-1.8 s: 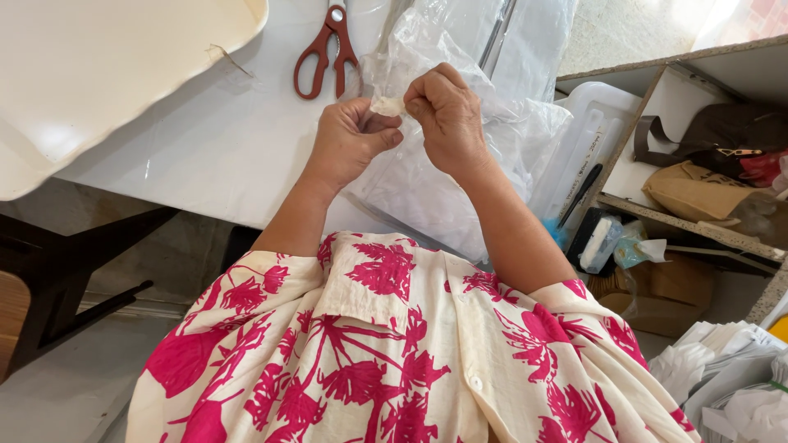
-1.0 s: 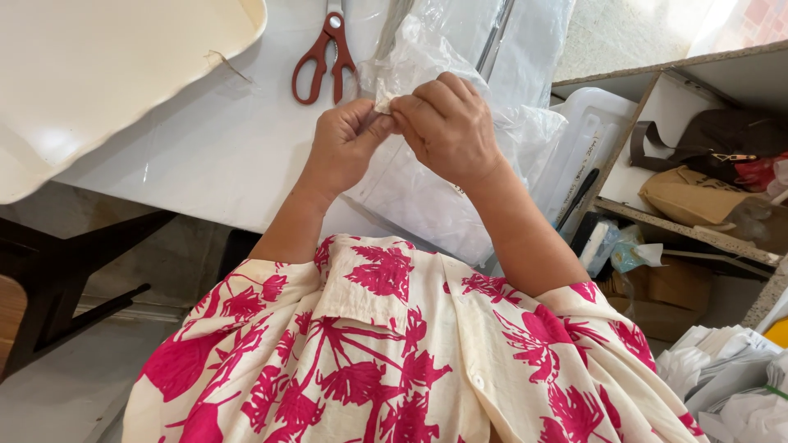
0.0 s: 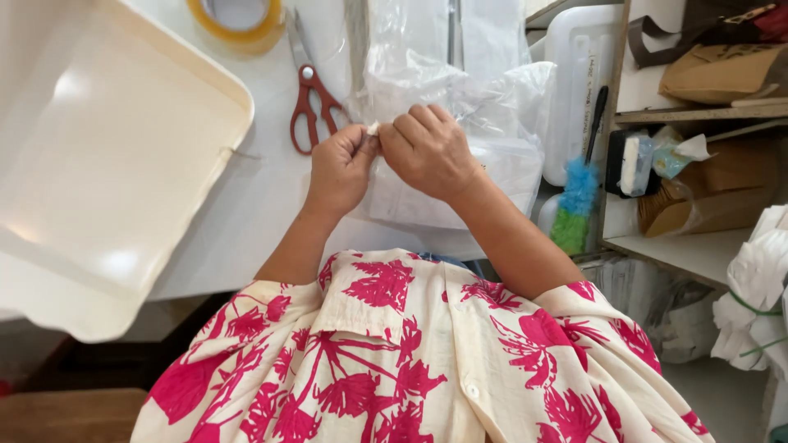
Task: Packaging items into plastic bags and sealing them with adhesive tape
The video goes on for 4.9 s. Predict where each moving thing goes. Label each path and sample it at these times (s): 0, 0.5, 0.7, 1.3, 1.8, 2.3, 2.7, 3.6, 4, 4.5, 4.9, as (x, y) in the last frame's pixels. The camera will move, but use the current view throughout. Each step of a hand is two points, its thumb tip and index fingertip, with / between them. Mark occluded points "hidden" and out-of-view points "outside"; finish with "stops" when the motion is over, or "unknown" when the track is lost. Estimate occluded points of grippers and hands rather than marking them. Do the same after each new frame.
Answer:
clear plastic bag of white packets: (474, 141) (485, 146) (493, 149) (509, 158) (496, 169) (492, 157) (454, 189) (445, 196) (442, 197) (437, 201) (436, 178)
left hand: (371, 133)/(376, 152) (386, 135)/(389, 153) (389, 138)/(391, 157) (391, 145)/(400, 149) (386, 149)/(388, 151) (395, 140)/(398, 146) (388, 140)/(394, 141) (384, 164)/(382, 176) (383, 138)/(375, 143) (387, 127)/(386, 134) (362, 104)/(359, 110)
right hand: (387, 129)/(391, 135) (396, 127)/(397, 126) (403, 129)/(406, 131) (419, 147)/(416, 144) (406, 155)/(403, 151) (410, 140)/(406, 142) (412, 132)/(406, 135) (411, 140)/(407, 126) (404, 143)/(397, 141) (419, 148)/(410, 152) (436, 130)/(435, 118)

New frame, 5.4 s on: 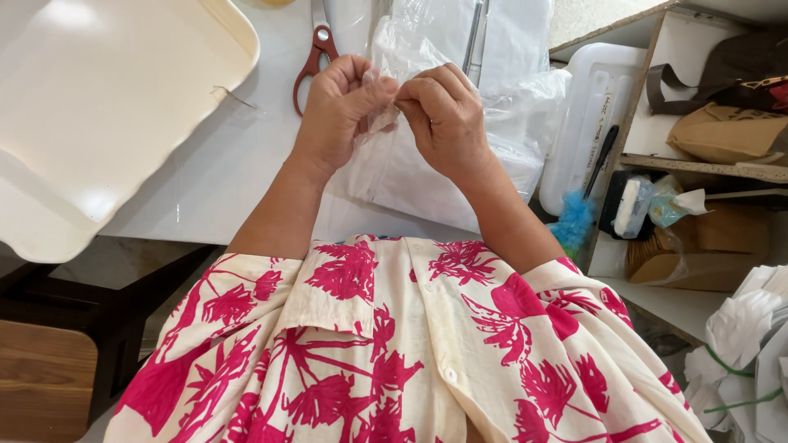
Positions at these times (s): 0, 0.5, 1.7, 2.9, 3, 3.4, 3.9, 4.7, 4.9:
clear plastic bag of white packets: (425, 166) (421, 148) (423, 164) (421, 180) (420, 180) (422, 178) (424, 186) (422, 163) (419, 162)
left hand: (393, 79)/(374, 86) (372, 52)/(367, 64) (378, 126)/(373, 127) (377, 124)/(383, 122) (378, 126)/(385, 122) (381, 133)/(388, 124) (383, 130)/(385, 114) (392, 110)/(393, 114) (386, 106)/(388, 116)
right hand: (403, 89)/(406, 96) (425, 92)/(421, 99) (401, 92)/(403, 101) (385, 107)/(384, 108) (384, 107)/(386, 109) (400, 101)/(400, 116) (391, 113)/(390, 113) (399, 103)/(404, 127) (403, 106)/(405, 126)

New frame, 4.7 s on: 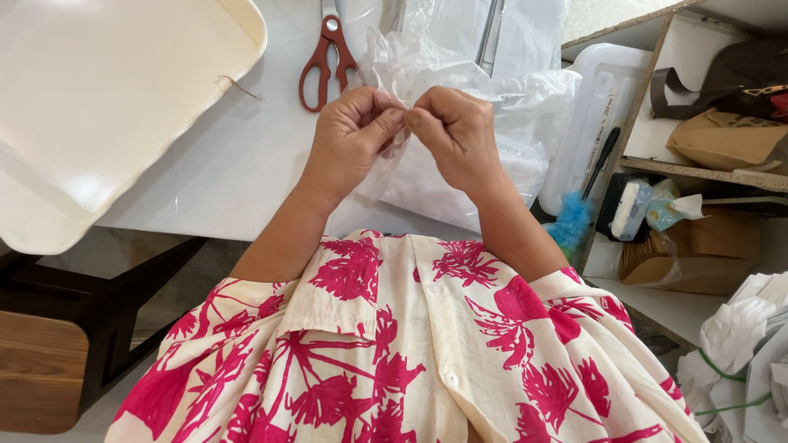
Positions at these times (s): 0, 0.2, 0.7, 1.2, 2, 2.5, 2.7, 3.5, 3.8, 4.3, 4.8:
clear plastic bag of white packets: (433, 166) (431, 165) (437, 158) (438, 155) (458, 113) (432, 148) (429, 145) (426, 152) (430, 157) (424, 155) (435, 148)
left hand: (405, 110)/(406, 114) (400, 106)/(401, 116) (394, 93)/(389, 104) (389, 84)/(366, 93) (397, 29)/(398, 42) (408, 35)/(414, 54) (394, 55)/(408, 41) (387, 105)/(388, 117) (404, 124)/(399, 110) (409, 137)/(356, 141) (398, 121)/(379, 137)
right hand: (414, 104)/(417, 128) (417, 107)/(418, 128) (437, 103)/(430, 108) (430, 100)/(426, 80) (437, 146)/(425, 143) (415, 86)/(429, 47) (429, 82)/(430, 63) (406, 94)/(404, 84) (402, 93)/(406, 94) (417, 84)/(416, 98) (430, 112)/(416, 91)

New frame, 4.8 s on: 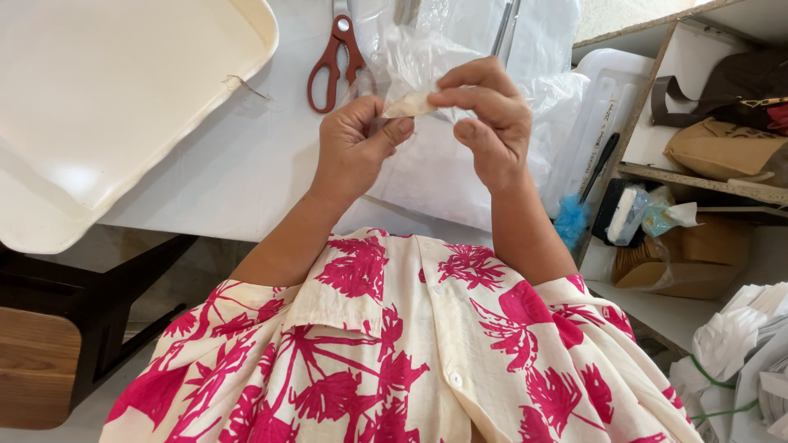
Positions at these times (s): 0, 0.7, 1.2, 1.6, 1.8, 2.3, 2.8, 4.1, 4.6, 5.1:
clear plastic bag of white packets: (449, 154) (440, 182) (439, 165) (438, 179) (437, 181) (451, 145) (442, 164) (455, 138) (432, 143) (449, 153)
left hand: (411, 124)/(391, 139) (404, 126)/(405, 141) (403, 124)/(410, 131) (404, 126)/(413, 132) (405, 128)/(415, 137) (404, 145)/(418, 137) (396, 120)/(399, 134) (357, 66)/(369, 75) (393, 8)/(357, 33) (430, 45)/(415, 24)
right hand: (448, 118)/(433, 96) (407, 106)/(414, 116) (414, 100)/(411, 112) (400, 113)/(402, 107) (412, 106)/(412, 114) (490, 64)/(487, 74) (415, 118)/(417, 107) (374, 162)/(380, 101) (483, 99)/(508, 60) (566, 139)/(579, 102)

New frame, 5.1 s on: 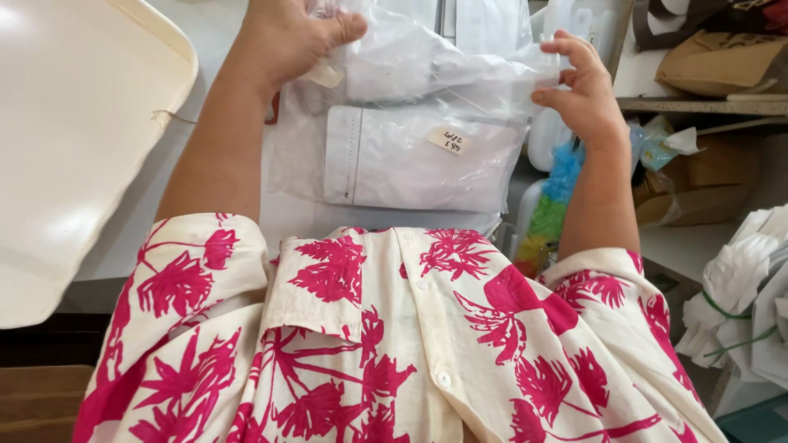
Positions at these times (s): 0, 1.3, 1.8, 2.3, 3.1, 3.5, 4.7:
clear plastic bag of white packets: (412, 135) hidden (405, 62) (412, 71) (401, 36) (413, 38) (419, 34)

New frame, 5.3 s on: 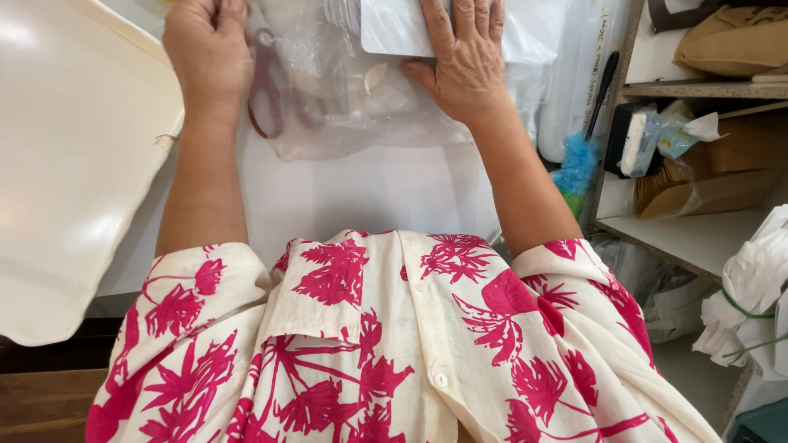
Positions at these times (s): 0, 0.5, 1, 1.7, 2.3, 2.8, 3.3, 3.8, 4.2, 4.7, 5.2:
clear plastic bag of white packets: (400, 62) (429, 61) (431, 65) (415, 68) (418, 74) (402, 71) (400, 93) (383, 209) (381, 154) (375, 130) (399, 124)
right hand: (396, 58)/outside (478, 37)/outside (567, 89)/(611, 52) (550, 130)/(555, 133) (568, 126)/(580, 120) (476, 136)/(475, 110) (585, 146)/(575, 146) (571, 138)/(576, 138) (548, 83)/(556, 84) (508, 70)/(523, 26) outside

